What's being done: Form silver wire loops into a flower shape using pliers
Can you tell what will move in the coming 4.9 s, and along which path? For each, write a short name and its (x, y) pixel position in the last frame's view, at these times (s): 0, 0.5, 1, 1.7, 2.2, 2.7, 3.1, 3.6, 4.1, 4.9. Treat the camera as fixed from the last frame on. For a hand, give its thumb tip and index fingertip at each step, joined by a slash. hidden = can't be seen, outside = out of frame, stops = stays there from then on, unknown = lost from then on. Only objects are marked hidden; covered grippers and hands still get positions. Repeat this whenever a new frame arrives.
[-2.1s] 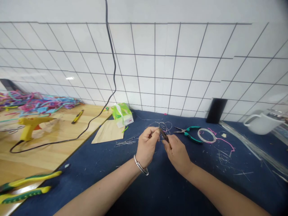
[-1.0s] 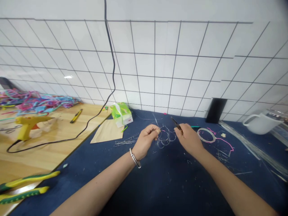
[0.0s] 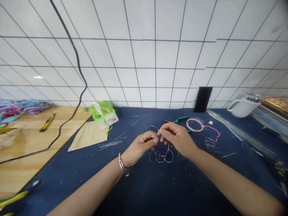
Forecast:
silver wire loop flower: (161, 151) (157, 156) (162, 152) (159, 150) (158, 145) (161, 150) (165, 153) (163, 152) (161, 157) (160, 161)
left hand: (159, 140)/(159, 142) (158, 139)/(159, 140) (158, 143)/(159, 137) (156, 139)/(157, 137) (155, 138)/(157, 136) (155, 138)/(157, 136) (164, 152)/(164, 139) (160, 144)/(160, 141) (161, 146)/(160, 144) (161, 150)/(163, 149)
right hand: (162, 131)/(160, 134) (162, 131)/(159, 132) (165, 127)/(162, 132) (159, 135)/(156, 138) (158, 134)/(158, 135) (162, 135)/(160, 136) (167, 133)/(166, 135) (173, 146)/(170, 148) (168, 154)/(164, 155) (170, 159)/(165, 163)

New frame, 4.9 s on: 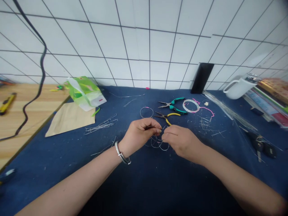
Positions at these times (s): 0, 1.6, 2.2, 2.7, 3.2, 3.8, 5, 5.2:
silver wire loop flower: (158, 140) (165, 130) (170, 129) (171, 128) (172, 129) (170, 132) (170, 133) (169, 134)
left hand: (159, 130)/(161, 129) (162, 132)/(159, 129) (164, 133)/(166, 131) (165, 134)/(165, 133) (166, 136)/(167, 137) (167, 136)/(169, 136) (168, 138)/(169, 139) (167, 138)/(168, 139)

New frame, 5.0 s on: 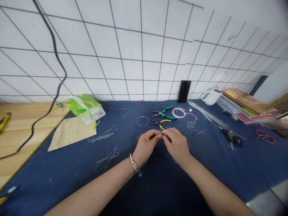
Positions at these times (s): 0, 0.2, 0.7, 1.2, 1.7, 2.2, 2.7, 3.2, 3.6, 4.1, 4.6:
silver wire loop flower: (163, 132) (162, 133) (161, 135) (159, 137) (159, 133) (154, 126) (156, 125) (157, 125) (159, 127) (162, 130) (162, 130)
left hand: (162, 136)/(163, 137) (162, 136)/(162, 137) (160, 135)/(161, 136) (158, 132)/(158, 134) (154, 127)/(156, 129) (148, 123)/(150, 125) (150, 125)/(150, 127) (153, 127)/(153, 128) (155, 128)/(155, 129) (159, 132)/(159, 134) (158, 131)/(160, 131)
right hand: (165, 135)/(162, 134) (165, 136)/(162, 136) (163, 139)/(161, 136) (163, 137)/(160, 132) (165, 128)/(163, 122) (159, 143)/(154, 142) (152, 141)/(149, 142) (158, 131)/(156, 134) (160, 131)/(158, 135) (160, 134)/(159, 139) (160, 135)/(159, 139)

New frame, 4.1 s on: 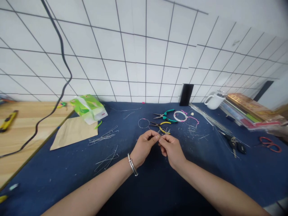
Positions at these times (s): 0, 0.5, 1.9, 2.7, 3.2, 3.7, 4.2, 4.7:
silver wire loop flower: (163, 134) (163, 134) (150, 137) (148, 136) (149, 137) (148, 136) (150, 139) (150, 140)
yellow-handled pliers: (160, 125) (160, 125) (168, 126) (159, 140) (160, 140) stops
left hand: (160, 136)/(160, 138) (159, 135)/(160, 135) (144, 133)/(147, 135) (142, 134)/(146, 136) (143, 134)/(147, 138) (142, 132)/(146, 134) (144, 133)/(148, 136) (145, 134)/(148, 137)
right hand: (160, 138)/(160, 143) (160, 139)/(159, 143) (164, 128)/(164, 127) (161, 135)/(158, 145) (161, 136)/(161, 146) (163, 134)/(160, 145) stops

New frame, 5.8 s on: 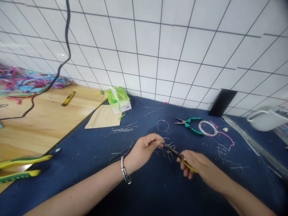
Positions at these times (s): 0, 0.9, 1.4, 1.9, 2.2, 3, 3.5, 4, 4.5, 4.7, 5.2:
silver wire loop flower: (166, 149) (165, 150) (166, 153) (167, 156) (167, 156) (166, 157) (166, 161) (167, 160) (166, 159) (166, 159) (167, 161)
left hand: (161, 141)/(164, 144) (162, 143)/(164, 147) (163, 144)/(165, 148) (164, 145)/(166, 149) (164, 145)/(166, 149) (164, 145)/(166, 147) (165, 146)/(167, 148) (165, 146)/(168, 148) (164, 145)/(165, 147) (164, 145)/(165, 147) (164, 146)/(166, 150)
right hand: (185, 153)/(181, 165) (184, 153)/(177, 165) (185, 153)/(181, 167) (185, 152)/(180, 167) (185, 151)/(182, 167) (186, 151)/(180, 165) (185, 154)/(182, 169) (183, 158)/(187, 172) (187, 154)/(184, 169) (186, 152)/(183, 167) (186, 154)/(187, 170)

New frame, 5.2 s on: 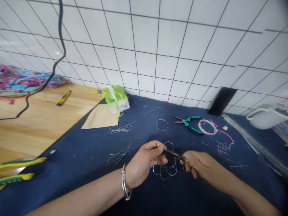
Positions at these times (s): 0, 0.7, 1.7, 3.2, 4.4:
silver wire loop flower: (166, 162) (167, 165) (165, 159) (167, 158) (171, 152)
yellow-handled pliers: (184, 160) (183, 162) (180, 171) (184, 157) (190, 167)
left hand: (164, 147)/(166, 150) (164, 147)/(166, 151) (161, 146)/(164, 149) (163, 146)/(167, 145) (163, 156)/(167, 154)
right hand: (187, 154)/(188, 171) (186, 154)/(185, 171) (184, 161)/(180, 177) (183, 160)/(182, 155) (169, 160)/(163, 157)

